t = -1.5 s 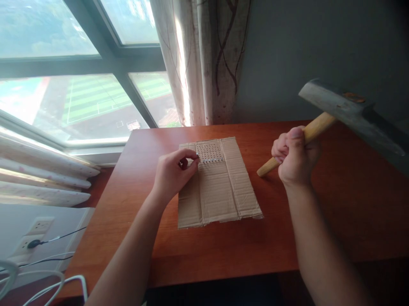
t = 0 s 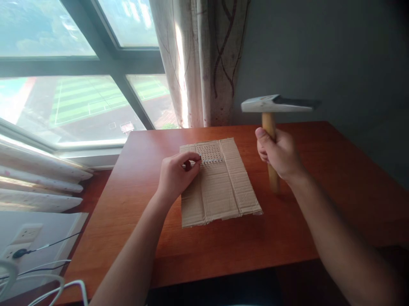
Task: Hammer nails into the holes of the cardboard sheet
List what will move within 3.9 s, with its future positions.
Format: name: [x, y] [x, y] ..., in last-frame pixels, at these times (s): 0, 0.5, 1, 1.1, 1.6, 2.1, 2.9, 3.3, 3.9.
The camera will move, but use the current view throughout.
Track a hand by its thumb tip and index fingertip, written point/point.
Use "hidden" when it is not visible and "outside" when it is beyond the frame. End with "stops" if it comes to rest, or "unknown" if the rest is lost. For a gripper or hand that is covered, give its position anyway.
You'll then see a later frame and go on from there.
hammer with wooden handle: [270, 136] [219, 148] [220, 151] [221, 151] [220, 153] [220, 158] [273, 169] [264, 169] [262, 171]
left hand: [198, 163]/[199, 162] [197, 164]/[200, 163] [197, 165]/[200, 162] [200, 166]/[200, 161] [202, 168]/[200, 162] [203, 167]/[201, 161] [187, 154]/[188, 153] [179, 151]/[181, 151] [176, 151]/[177, 149]
right hand: [260, 128]/[267, 148] [217, 145]/[239, 164] [215, 146]/[236, 167] [216, 144]/[237, 165] [217, 148]/[235, 169] [217, 154]/[235, 172] [261, 151]/[264, 154] [252, 153]/[255, 156] [253, 151]/[256, 151]

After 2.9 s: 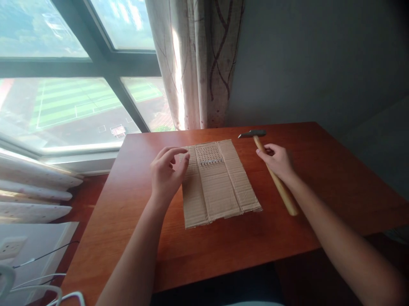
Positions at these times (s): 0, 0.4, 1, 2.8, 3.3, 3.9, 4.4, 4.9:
hammer with wooden handle: [270, 167] [261, 168] stops
perforated cardboard sheet: [218, 182] [218, 182] [218, 182] [282, 148] [287, 149] stops
left hand: [188, 156]/[188, 155] [180, 153]/[181, 153] [176, 153]/[177, 151] [267, 140]/[265, 142] [271, 143]/[269, 144] [254, 143]/[253, 145] [211, 166]/[212, 175] [215, 174]/[211, 182]
right hand: [257, 151]/[260, 154] [249, 154]/[252, 156] [250, 152]/[252, 152] [298, 143]/[290, 147] unknown

